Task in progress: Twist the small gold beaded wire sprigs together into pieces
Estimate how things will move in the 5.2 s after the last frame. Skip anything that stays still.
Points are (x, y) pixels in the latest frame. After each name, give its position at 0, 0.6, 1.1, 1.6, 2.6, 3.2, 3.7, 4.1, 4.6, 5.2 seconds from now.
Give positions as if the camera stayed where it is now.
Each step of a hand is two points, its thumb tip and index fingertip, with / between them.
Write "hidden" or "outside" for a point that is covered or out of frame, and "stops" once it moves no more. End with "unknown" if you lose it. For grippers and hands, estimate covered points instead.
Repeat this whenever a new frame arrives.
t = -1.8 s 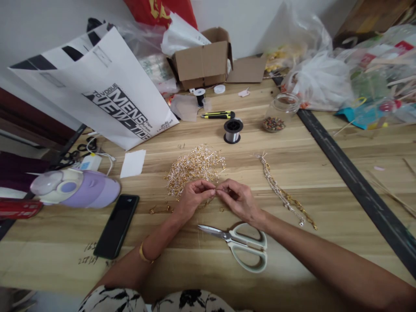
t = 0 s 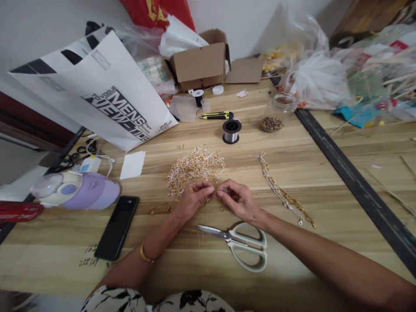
right hand: (218, 194)/(218, 197) (219, 192)/(219, 196) (219, 190)/(221, 194) (219, 191)/(220, 194) (217, 193)/(218, 195) (217, 196)/(216, 197) (216, 197)/(215, 198) (216, 197)/(217, 190) (220, 194)/(213, 184) (221, 187)/(213, 186)

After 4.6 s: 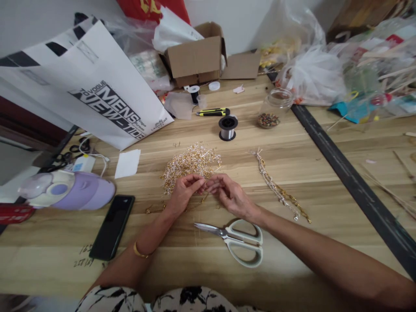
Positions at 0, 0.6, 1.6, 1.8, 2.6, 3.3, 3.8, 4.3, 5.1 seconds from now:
left hand: (207, 181)/(206, 184) (210, 184)/(210, 188) (211, 189)/(212, 192) (210, 187)/(211, 190) (210, 185)/(209, 189) (211, 186)/(210, 190) (211, 186)/(210, 190) (210, 186)/(209, 189) (213, 189)/(212, 194)
right hand: (216, 191)/(209, 182) (217, 184)/(209, 183) (214, 193)/(207, 171) (213, 192)/(208, 178) (215, 193)/(216, 194) (216, 194)/(216, 196) (215, 189)/(214, 191) stops

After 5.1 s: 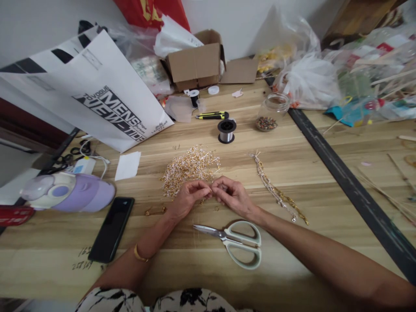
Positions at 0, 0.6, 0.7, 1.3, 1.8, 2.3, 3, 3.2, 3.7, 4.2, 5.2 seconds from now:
left hand: (211, 191)/(210, 195) (211, 190)/(210, 194) (211, 189)/(210, 193) (206, 185)/(206, 188) (207, 185)/(206, 189) (207, 186)/(207, 190) (208, 186)/(207, 190) (208, 186)/(207, 191) (209, 187)/(209, 191) (211, 188)/(211, 189) (211, 189)/(211, 188)

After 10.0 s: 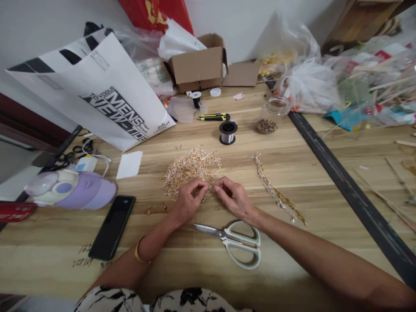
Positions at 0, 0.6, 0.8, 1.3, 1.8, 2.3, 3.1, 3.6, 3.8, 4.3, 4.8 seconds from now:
right hand: (216, 188)/(215, 191) (212, 193)/(214, 193) (218, 184)/(220, 189) (213, 192)/(212, 191) (213, 192)/(213, 194) (217, 184)/(219, 186) stops

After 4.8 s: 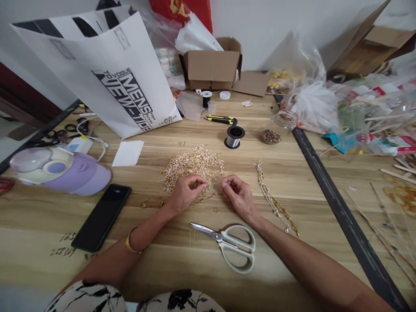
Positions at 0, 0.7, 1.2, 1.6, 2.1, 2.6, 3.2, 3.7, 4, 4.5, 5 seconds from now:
left hand: (208, 184)/(208, 186) (207, 185)/(207, 183) (205, 184)/(207, 184) (209, 187)/(210, 188) (212, 196)/(215, 197) stops

